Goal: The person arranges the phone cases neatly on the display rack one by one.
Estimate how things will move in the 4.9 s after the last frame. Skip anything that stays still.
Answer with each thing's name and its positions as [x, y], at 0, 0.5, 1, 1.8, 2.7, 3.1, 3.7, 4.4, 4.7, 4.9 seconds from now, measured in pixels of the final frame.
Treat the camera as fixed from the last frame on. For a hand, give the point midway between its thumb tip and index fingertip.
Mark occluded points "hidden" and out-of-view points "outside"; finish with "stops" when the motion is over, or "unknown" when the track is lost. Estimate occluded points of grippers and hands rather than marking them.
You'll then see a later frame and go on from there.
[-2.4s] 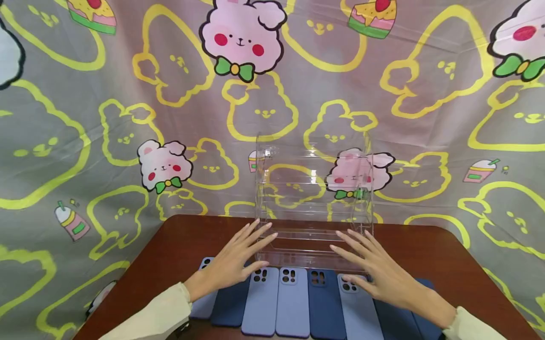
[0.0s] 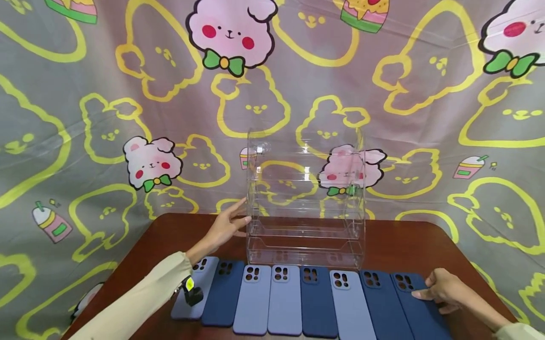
dark blue phone case: [421, 306] [421, 304] [420, 279] [387, 187] [310, 140] [288, 144] [266, 151] stops
right hand: [421, 291] [426, 287] [427, 258] [407, 170] [324, 127] [298, 131] [276, 137] [277, 142] [281, 144] [285, 149]

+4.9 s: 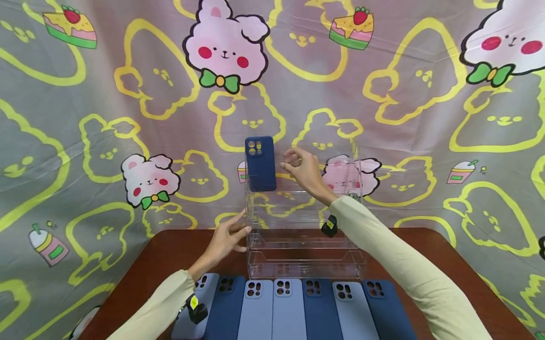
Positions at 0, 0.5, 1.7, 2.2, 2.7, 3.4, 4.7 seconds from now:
dark blue phone case: [387, 312] [387, 312] [387, 312] [387, 312] [391, 314] [394, 304] [382, 218]
right hand: [282, 160] [298, 167] [375, 218] [373, 267] [387, 292] [398, 283] [396, 194]

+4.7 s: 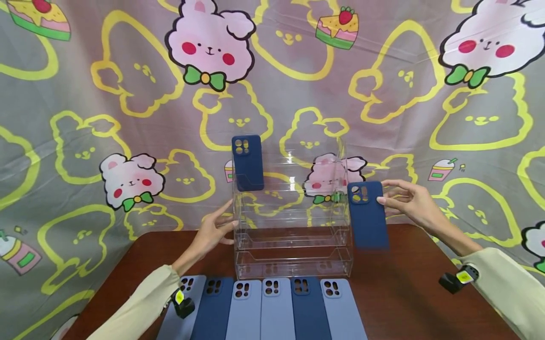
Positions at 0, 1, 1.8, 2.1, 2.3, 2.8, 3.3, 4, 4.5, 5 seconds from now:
dark blue phone case: [368, 215] [336, 141] [324, 159] [325, 159] [326, 158] [327, 159] [326, 158] [328, 161] [329, 161] [326, 157]
right hand: [381, 191] [352, 122] [336, 141] [336, 138] [338, 138] [338, 139] [340, 134] [348, 157] [342, 151] [339, 142]

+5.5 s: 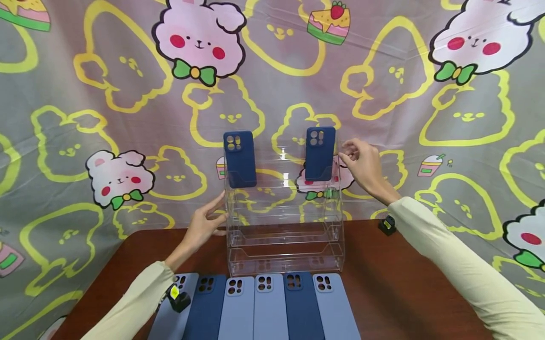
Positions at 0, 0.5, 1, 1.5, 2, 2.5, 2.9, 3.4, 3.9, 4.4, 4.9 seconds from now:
light blue phone case: [335, 307] [335, 307] [335, 307] [335, 307] [346, 306] [346, 303] [348, 297] [337, 264] [323, 212] [293, 183] [276, 175]
right hand: [342, 151] [352, 202] [345, 270] [326, 290] [346, 296] [354, 297] [355, 287] [347, 253] [336, 205] [306, 179] [286, 170]

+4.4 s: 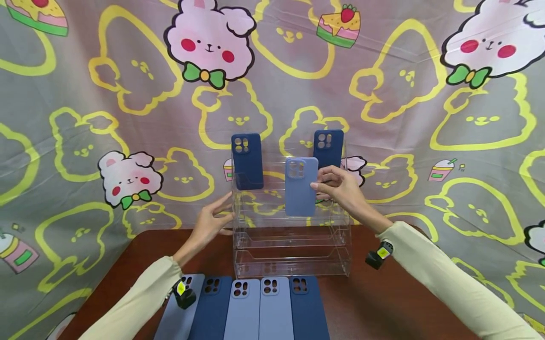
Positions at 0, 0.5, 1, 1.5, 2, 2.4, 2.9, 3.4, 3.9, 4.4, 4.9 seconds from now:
light blue phone case: [301, 186] [283, 178] [261, 189] [248, 191] stops
dark blue phone case: [307, 309] [307, 309] [307, 309] [307, 309] [307, 309] [307, 309] [307, 309] [307, 309] [308, 309] [322, 310] [325, 310]
right hand: [314, 182] [293, 173] [271, 182] [258, 188] [266, 195] [280, 206] [293, 239] [296, 276] [295, 305] [312, 302] [315, 298]

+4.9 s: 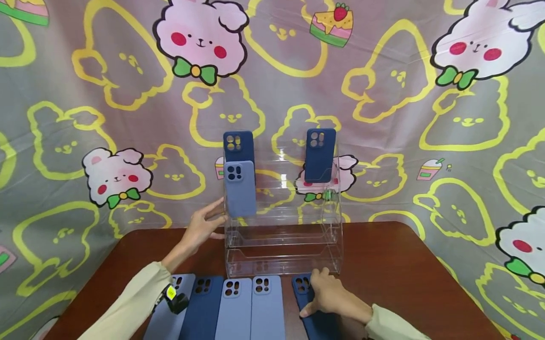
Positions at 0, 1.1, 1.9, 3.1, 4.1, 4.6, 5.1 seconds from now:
dark blue phone case: [317, 308] [320, 275] [325, 196] [321, 178] [320, 185] stops
right hand: [306, 296] [320, 255] [337, 181] [332, 161] [324, 165] [322, 182] [294, 245]

